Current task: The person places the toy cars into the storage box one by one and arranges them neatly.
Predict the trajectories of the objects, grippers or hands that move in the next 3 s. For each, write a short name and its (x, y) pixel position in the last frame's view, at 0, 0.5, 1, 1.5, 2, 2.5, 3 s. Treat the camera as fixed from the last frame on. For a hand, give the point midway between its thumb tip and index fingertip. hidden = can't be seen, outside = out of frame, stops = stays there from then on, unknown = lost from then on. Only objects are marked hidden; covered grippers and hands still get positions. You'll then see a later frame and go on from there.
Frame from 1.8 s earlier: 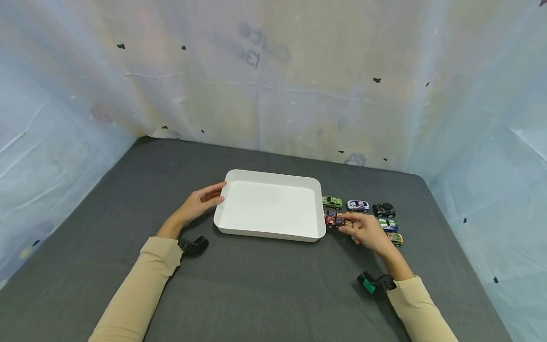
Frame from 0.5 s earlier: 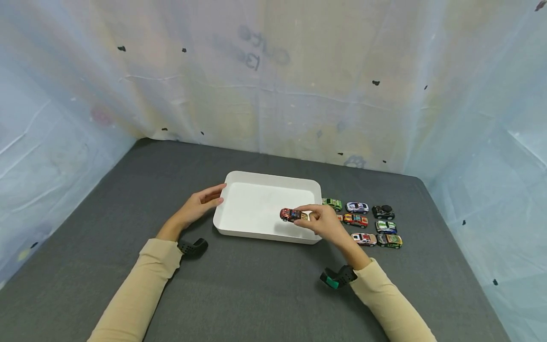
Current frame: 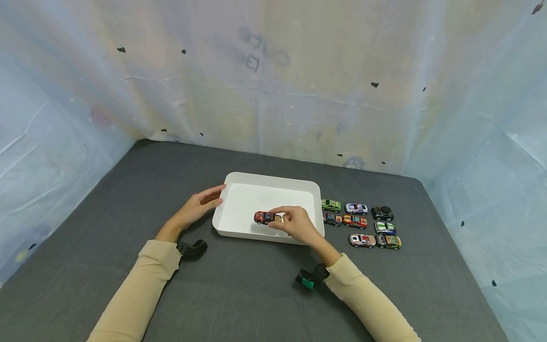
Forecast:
red and black toy car: (268, 218) (249, 218) (236, 218) (235, 222) stops
right hand: (264, 220) (246, 220) (234, 220) (232, 224) (231, 222) (247, 214) (282, 209)

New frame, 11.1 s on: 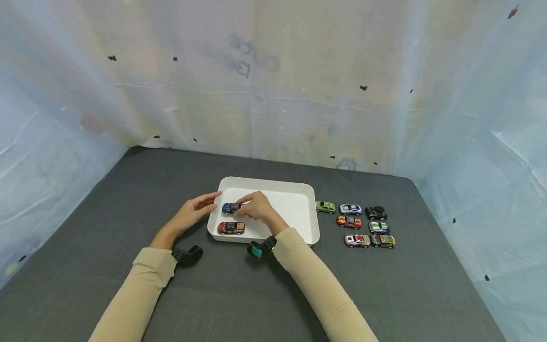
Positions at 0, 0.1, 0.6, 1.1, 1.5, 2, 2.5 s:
right hand: (230, 210) (231, 211) (231, 210) (230, 211) (230, 207) (242, 201) (257, 200)

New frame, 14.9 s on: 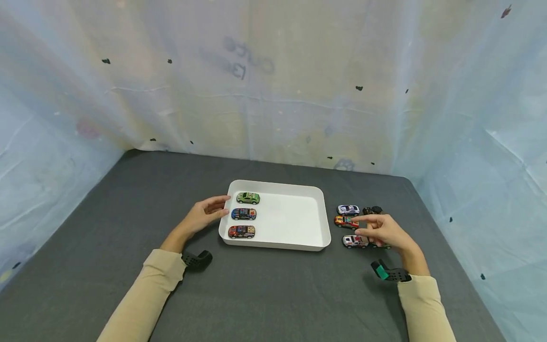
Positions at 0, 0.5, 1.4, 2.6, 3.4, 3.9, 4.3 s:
white and red toy car: (356, 241) (356, 241) (354, 241) (354, 231) (343, 223) (330, 219) (317, 221)
right hand: (352, 227) (356, 236) (353, 241) (354, 232) (344, 224) (331, 221) (318, 224)

